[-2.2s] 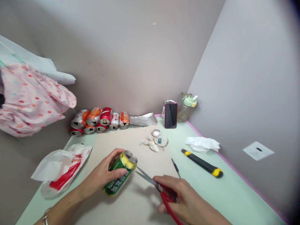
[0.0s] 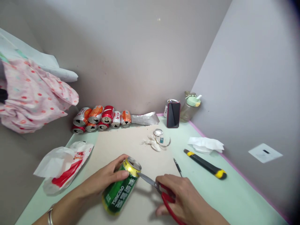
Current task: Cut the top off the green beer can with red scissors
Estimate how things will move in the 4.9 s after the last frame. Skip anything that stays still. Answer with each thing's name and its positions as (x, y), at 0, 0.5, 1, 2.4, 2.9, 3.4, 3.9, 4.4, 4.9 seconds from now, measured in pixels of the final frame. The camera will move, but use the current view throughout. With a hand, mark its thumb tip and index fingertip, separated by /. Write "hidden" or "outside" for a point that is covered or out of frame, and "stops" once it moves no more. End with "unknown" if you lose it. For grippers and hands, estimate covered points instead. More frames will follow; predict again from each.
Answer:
green beer can: (121, 187) (119, 194) (119, 199) (124, 173) (121, 184) (121, 186) (121, 186) (122, 182) (122, 178)
red-handled scissors: (162, 190) (162, 201) (162, 204) (163, 189) (164, 192) (164, 194) (166, 196) (164, 196) (162, 195)
left hand: (129, 172)/(134, 163) (130, 178)/(138, 178) (132, 185)/(140, 179) (134, 173)/(129, 155) (131, 173)/(133, 161) (132, 177)/(134, 163) (132, 178)/(134, 162) (135, 184)/(134, 163) (134, 180)/(131, 162)
right hand: (151, 215)/(160, 194) (156, 222)/(168, 213) outside/(163, 212) (150, 200)/(164, 197) (151, 216)/(161, 200) (153, 216)/(165, 204) (155, 219)/(169, 207) (154, 224)/(172, 207) (150, 205)/(167, 203)

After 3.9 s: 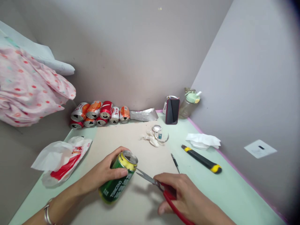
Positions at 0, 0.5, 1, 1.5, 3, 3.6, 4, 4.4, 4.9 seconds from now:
green beer can: (118, 179) (120, 175) (120, 171) (117, 185) (118, 181) (123, 182) (122, 188) (122, 183) (125, 177)
red-handled scissors: (163, 189) (161, 188) (159, 187) (164, 195) (159, 188) (158, 187) (160, 181) stops
left hand: (129, 171)/(132, 156) (132, 177)/(132, 157) (132, 173)/(129, 157) (130, 181)/(133, 163) (132, 182)/(134, 162) (136, 176)/(137, 160) (134, 170)/(138, 159) (130, 174)/(135, 157) (128, 171)/(130, 153)
right hand: (151, 209)/(166, 198) (150, 214)/(168, 199) (147, 197)/(163, 195) outside/(155, 204) (147, 209)/(158, 197) (148, 195)/(153, 181) (153, 182)/(156, 169) (151, 189)/(153, 172) (153, 191)/(154, 175)

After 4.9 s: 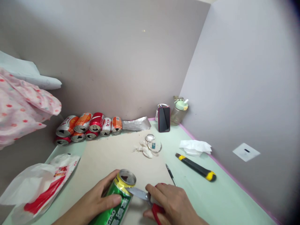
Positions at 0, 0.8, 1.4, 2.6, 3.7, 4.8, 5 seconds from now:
green beer can: (115, 200) (115, 200) (114, 202) (111, 209) (112, 213) (113, 195) (112, 184)
red-handled scissors: (153, 201) (153, 201) (153, 201) (157, 216) (152, 205) (155, 199) (156, 199)
left hand: (117, 193)/(122, 169) (120, 192)/(124, 170) (120, 191)/(123, 170) (120, 200)/(127, 169) (128, 201)/(131, 165) (124, 195)/(122, 160) (118, 183)/(114, 152)
right hand: (146, 214)/(147, 193) (142, 213)/(147, 195) (143, 214)/(147, 197) outside outside/(146, 208) (143, 219)/(145, 186) (146, 215)/(145, 187)

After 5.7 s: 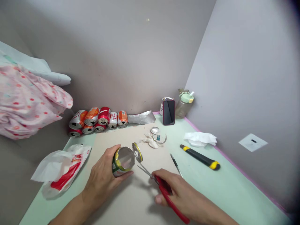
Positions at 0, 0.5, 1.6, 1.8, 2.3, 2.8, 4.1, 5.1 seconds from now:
green beer can: (122, 162) (133, 174) (129, 169) (131, 173) (131, 172) (132, 173) (135, 180) (137, 185)
left hand: (127, 167)/(119, 146) (126, 179)/(132, 157) (128, 177)/(130, 158) (126, 177)/(131, 158) (128, 178)/(131, 159) (129, 182)/(133, 161) (136, 195)/(137, 167) (138, 208)/(143, 176)
right hand: (153, 199)/(153, 184) (152, 194)/(154, 179) (154, 191)/(154, 175) (151, 192)/(152, 177) (152, 186)/(157, 185) (153, 191)/(153, 173) (155, 192)/(160, 183) (154, 192)/(159, 186)

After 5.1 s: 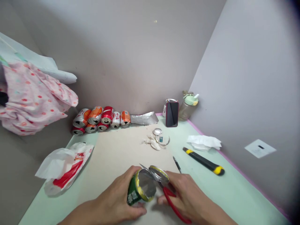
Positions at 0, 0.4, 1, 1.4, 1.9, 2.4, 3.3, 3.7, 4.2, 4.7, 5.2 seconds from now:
green beer can: (140, 187) (132, 195) (139, 177) (140, 182) (140, 169) (139, 178) (138, 171) (140, 177) (139, 182) (139, 175) (142, 183)
red-handled scissors: (165, 189) (169, 190) (169, 181) (170, 183) (173, 179) (169, 181) (171, 179) (171, 183) (173, 183) (172, 182) (170, 180)
left hand: (141, 211)/(147, 178) outside/(146, 181) (141, 196)/(143, 163) (141, 206)/(145, 167) (142, 190)/(136, 154) (139, 193)/(140, 164) (140, 193)/(139, 156) (139, 194)/(140, 161) (138, 207)/(145, 165) (142, 193)/(139, 157) (139, 201)/(146, 167)
right hand: (157, 196)/(162, 189) (159, 199)/(171, 199) (160, 186)/(167, 186) (159, 190)/(172, 191) (162, 182)/(174, 187) (160, 188)/(169, 185) (162, 184)/(172, 189) (160, 186)/(167, 184) (164, 188)/(171, 193) (162, 184)/(170, 188) (170, 187)/(166, 186)

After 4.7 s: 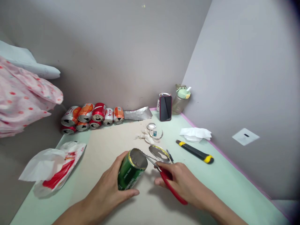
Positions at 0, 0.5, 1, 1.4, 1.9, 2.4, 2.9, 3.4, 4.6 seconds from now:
green beer can: (131, 169) (134, 177) (132, 160) (131, 171) (132, 175) (131, 170) (131, 169) (130, 168) (131, 166)
red-handled scissors: (164, 174) (162, 172) (170, 177) (164, 172) (165, 173) (167, 172) (162, 169) (166, 174) (169, 175)
left hand: (134, 187)/(131, 153) (132, 194)/(138, 161) (131, 174)/(127, 148) (132, 184)/(133, 155) (133, 193)/(137, 160) (133, 191)/(133, 152) (124, 178)/(130, 154) (130, 179)/(130, 153) (133, 185)/(130, 151)
right hand: (155, 176)/(162, 179) (162, 178)/(158, 178) (158, 174)/(166, 179) (162, 175)/(158, 174) (167, 177)/(162, 179) (164, 175)/(164, 180) (163, 176)/(157, 174) (167, 175)/(161, 179) (167, 175)/(165, 180)

